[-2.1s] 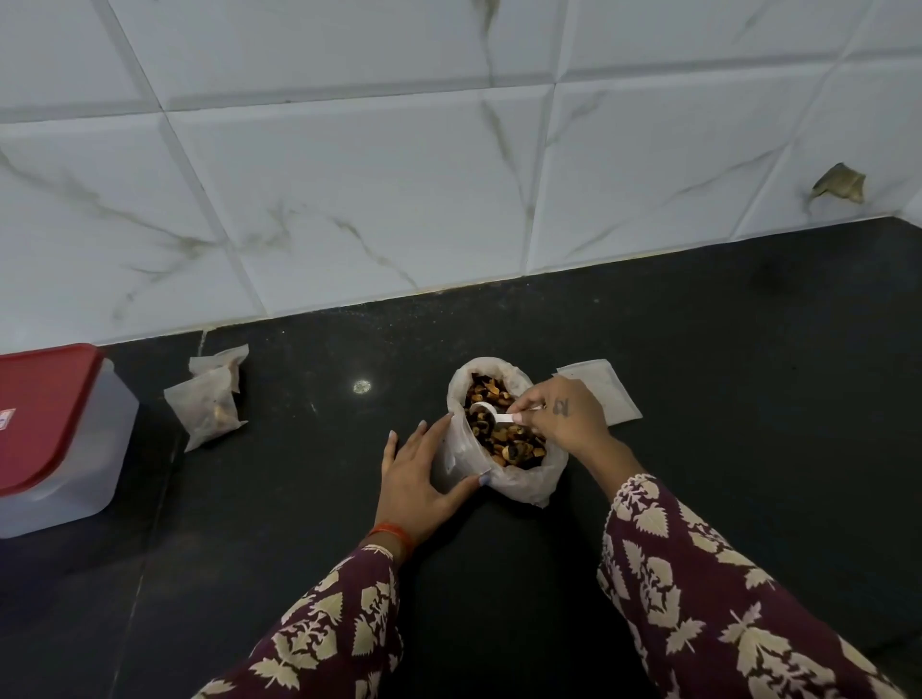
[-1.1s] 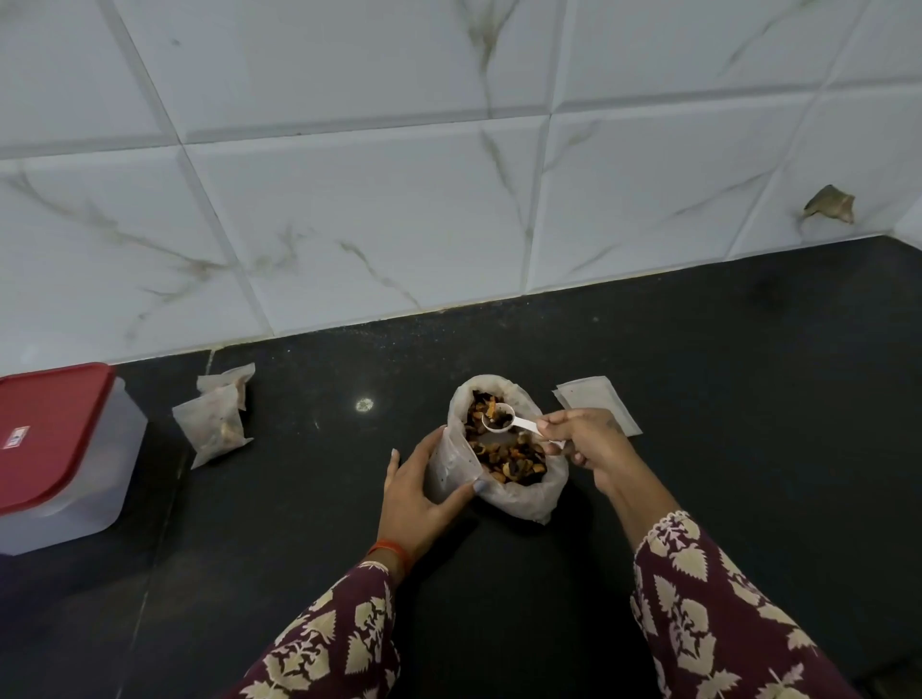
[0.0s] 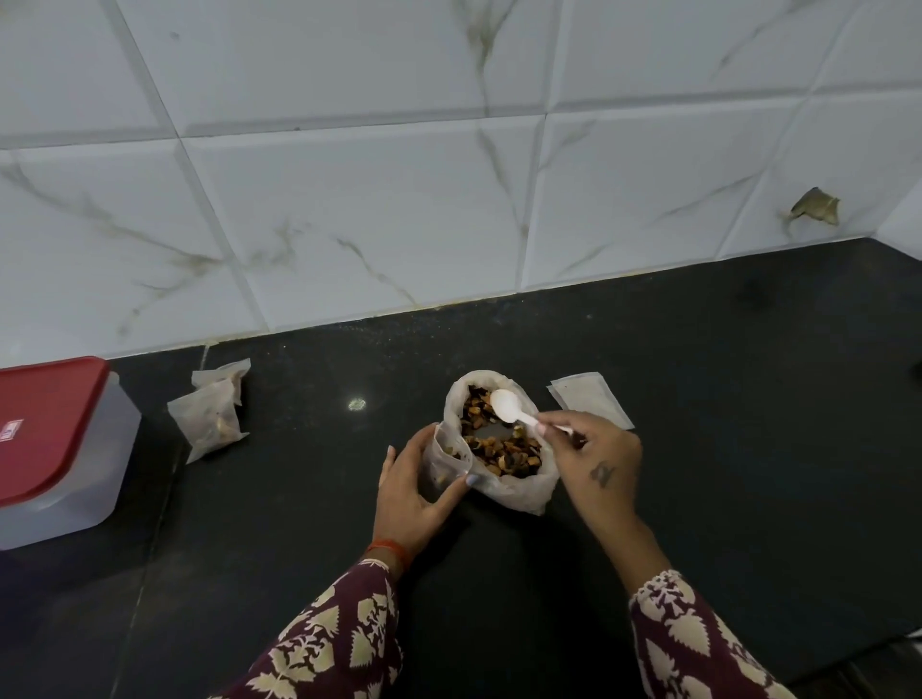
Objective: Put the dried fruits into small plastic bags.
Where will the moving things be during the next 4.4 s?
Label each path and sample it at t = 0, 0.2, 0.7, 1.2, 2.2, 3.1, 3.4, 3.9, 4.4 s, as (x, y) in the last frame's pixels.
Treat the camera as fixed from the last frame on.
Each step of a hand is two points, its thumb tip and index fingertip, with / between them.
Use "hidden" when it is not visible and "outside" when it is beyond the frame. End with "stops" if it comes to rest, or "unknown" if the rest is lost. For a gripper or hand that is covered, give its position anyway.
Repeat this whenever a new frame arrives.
white plastic measuring spoon: (517, 412) (541, 439) (523, 442) (519, 442) (518, 427) (463, 451) (514, 405) (502, 430) (503, 434)
left hand: (471, 472)/(441, 425) (479, 479)/(448, 427) (486, 490)/(449, 427) (486, 488)/(450, 428) (479, 480)/(443, 423) stops
right hand: (538, 425)/(533, 411) (560, 436)/(548, 424) (532, 444)/(523, 435) (528, 446)/(521, 442) (541, 438)/(536, 429) (487, 456)/(481, 465) (537, 423)/(532, 405) (523, 433)/(508, 421) (534, 435)/(513, 425)

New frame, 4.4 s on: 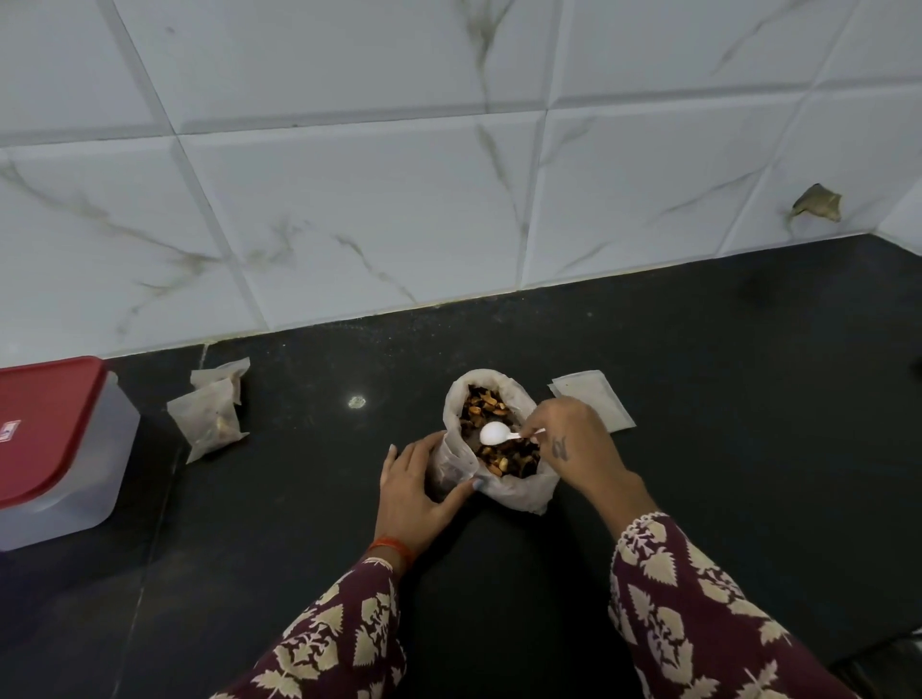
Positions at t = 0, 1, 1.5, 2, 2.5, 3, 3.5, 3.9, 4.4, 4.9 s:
white plastic measuring spoon: (504, 434) (505, 440) (510, 431) (481, 440) (461, 443) (503, 414) (516, 443) (498, 440) stops
small clear zip bag: (454, 463) (459, 464) (457, 465) (452, 465) (448, 463) (449, 463) (450, 466) (438, 470) (430, 461) (418, 454)
left hand: (478, 476)/(444, 428) (483, 483)/(450, 429) (481, 480)/(449, 429) (479, 475)/(452, 433) (477, 472)/(449, 433) (477, 473)/(450, 435) (478, 477)/(451, 437) (462, 475)/(449, 441) (410, 430)/(416, 431) (390, 429)/(400, 425)
right hand: (535, 434)/(514, 425) (518, 443)/(510, 436) (535, 442)/(528, 434) (504, 440)/(501, 434) (476, 465)/(478, 458) (525, 426)/(522, 415) (514, 443)/(526, 421) (457, 462)/(453, 460) (457, 438)/(444, 433) (439, 447)/(430, 444)

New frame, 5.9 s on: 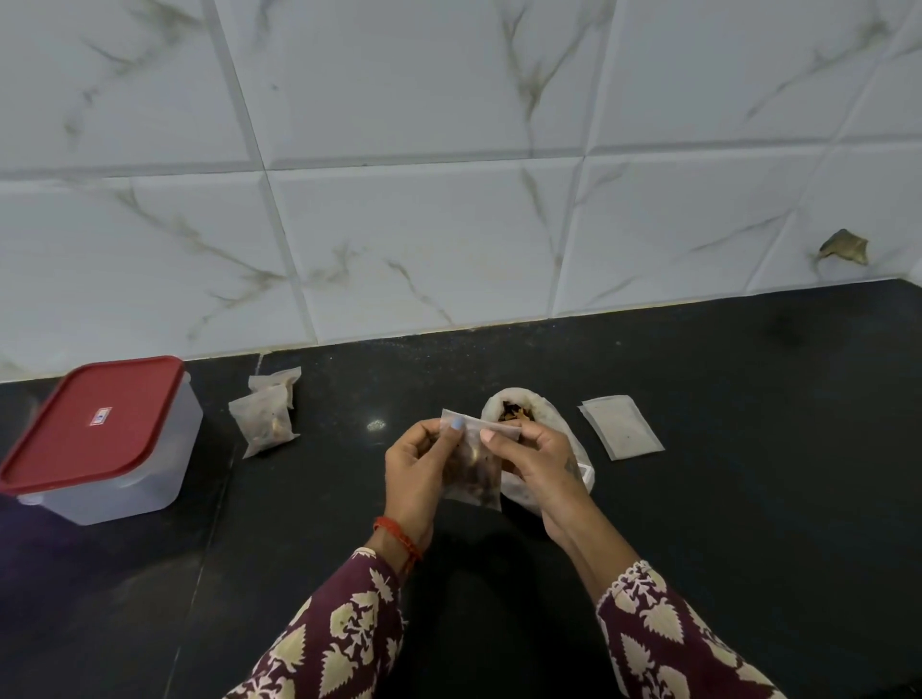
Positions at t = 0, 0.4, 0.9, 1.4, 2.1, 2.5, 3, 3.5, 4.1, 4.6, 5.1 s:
small clear zip bag: (473, 461) (473, 459) (480, 458) (484, 458) (481, 460) (480, 460) (482, 468) (479, 471) (470, 475) (458, 468) (386, 506)
left hand: (458, 425)/(465, 429) (460, 424)/(468, 429) (464, 425)/(471, 426) (465, 426)/(470, 423) (465, 423)/(473, 431) (465, 423)/(469, 434) (474, 429)/(481, 436) (466, 433)/(470, 439) (449, 434)/(462, 449) (436, 430)/(451, 443) (342, 452)/(367, 469)
right hand: (481, 433)/(478, 434) (485, 427)/(481, 429) (485, 426)/(482, 428) (487, 427)/(483, 424) (488, 420)/(485, 423) (487, 423)/(485, 428) (483, 427)/(481, 428) (487, 433)/(486, 437) (492, 440)/(487, 448) (497, 422)/(480, 426) (414, 453)/(410, 458)

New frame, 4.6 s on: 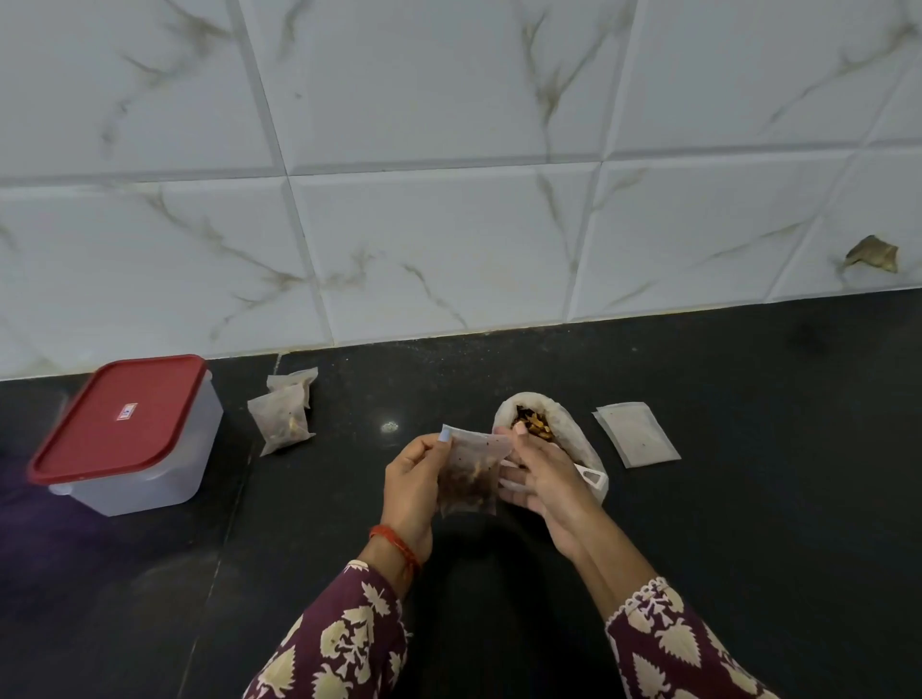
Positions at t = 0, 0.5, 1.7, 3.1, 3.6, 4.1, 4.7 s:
small clear zip bag: (471, 471) (400, 507) (279, 436) stops
small clear zip bag: (638, 434) (638, 434) (638, 434) (640, 431) (651, 414) (569, 428) (479, 459)
left hand: (450, 432)/(464, 446) (356, 452)/(381, 470) (267, 445)/(260, 436) (655, 382)/(610, 398) (682, 368)/(631, 378) (563, 395)/(545, 403) (523, 474)/(471, 409)
right hand: (510, 426)/(493, 430) (428, 455)/(423, 460) (333, 437)/(337, 442) (652, 437)/(666, 412) (663, 420)/(678, 393) (578, 442)/(598, 394) (513, 436)/(503, 414)

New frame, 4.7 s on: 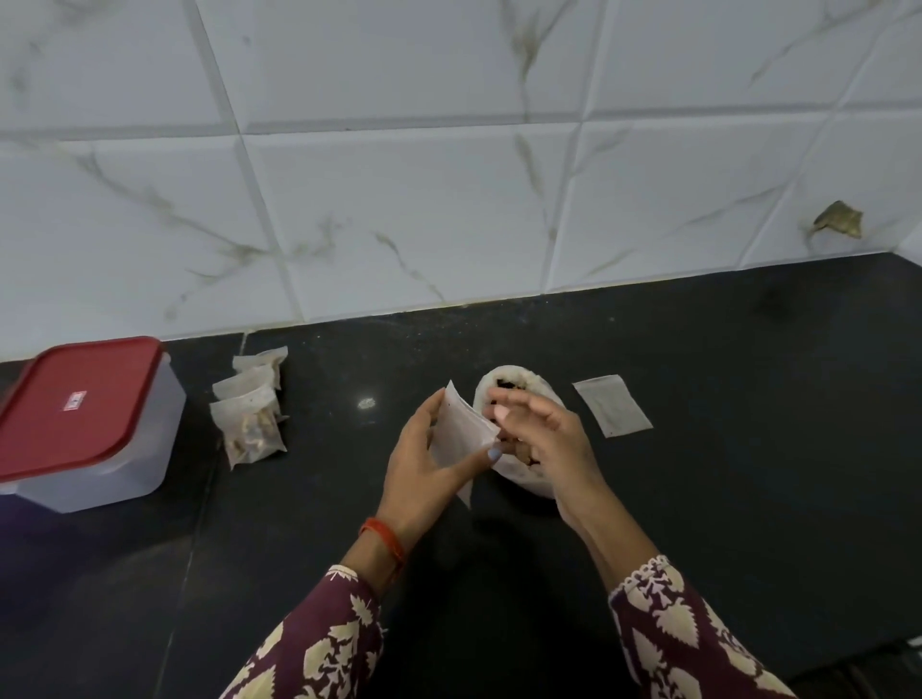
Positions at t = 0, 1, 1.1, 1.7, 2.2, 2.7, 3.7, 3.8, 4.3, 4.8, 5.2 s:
white plastic measuring spoon: hidden hidden hidden hidden (544, 430) (568, 437) (550, 448) (543, 445) (525, 435) (547, 415) (509, 428)
small clear zip bag: (461, 437) (458, 430) (456, 434) (465, 453) (473, 462) (493, 464) (496, 452) (497, 452) (501, 448) (480, 441) (479, 442)
left hand: (508, 451)/(452, 386) (498, 463)/(470, 378) (491, 464)/(474, 384) (509, 488)/(488, 410) (504, 492)/(472, 417) (523, 499)/(490, 422) (522, 475)/(494, 410) (523, 474)/(497, 411) (527, 471)/(500, 410) (507, 459)/(478, 407) (513, 456)/(484, 409)
right hand: (496, 412)/(485, 390) (486, 419)/(461, 407) (476, 429)/(457, 414) (474, 437)/(463, 434) (563, 430)/(563, 421) (587, 443)/(580, 435) (568, 455)/(557, 447) (561, 451)/(552, 445) (544, 446)/(535, 437) (568, 433)/(564, 421) (536, 439)/(529, 436)

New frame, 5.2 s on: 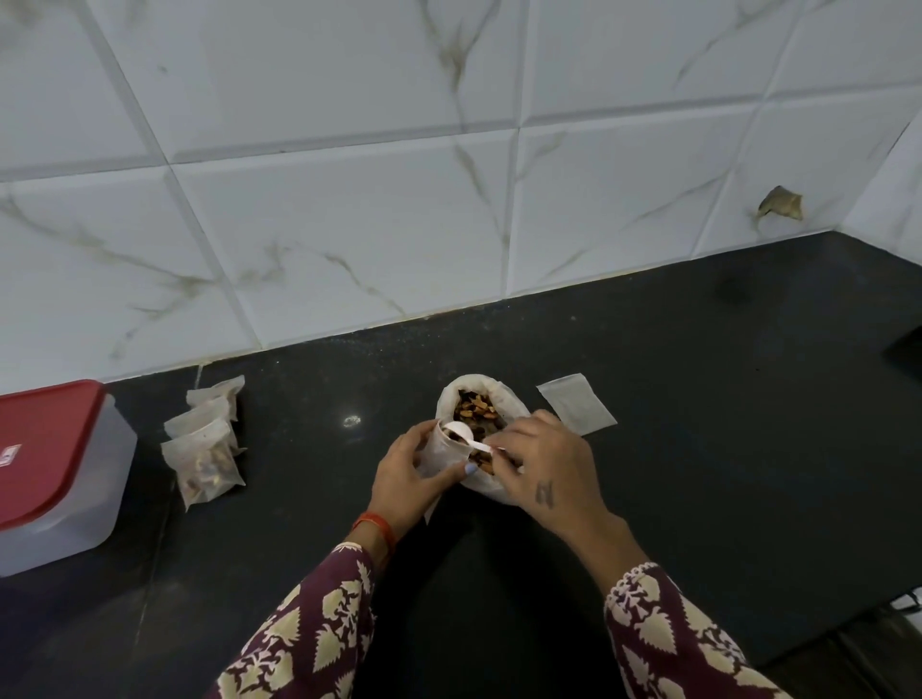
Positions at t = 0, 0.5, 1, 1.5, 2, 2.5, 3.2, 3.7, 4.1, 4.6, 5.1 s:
white plastic measuring spoon: (468, 440) (458, 437) (496, 421) (501, 433) (493, 429) (500, 437) (504, 443) (498, 444) (493, 438) (479, 428) (449, 439)
right hand: (494, 448)/(487, 446) (496, 445)/(486, 436) (518, 424)/(510, 415) (530, 427)/(516, 423) (519, 426)/(509, 421) (530, 431)/(515, 423) (522, 438)/(509, 436) (513, 442)/(505, 439) (520, 443)/(511, 438) (504, 433)/(495, 424) (491, 443)/(470, 441)

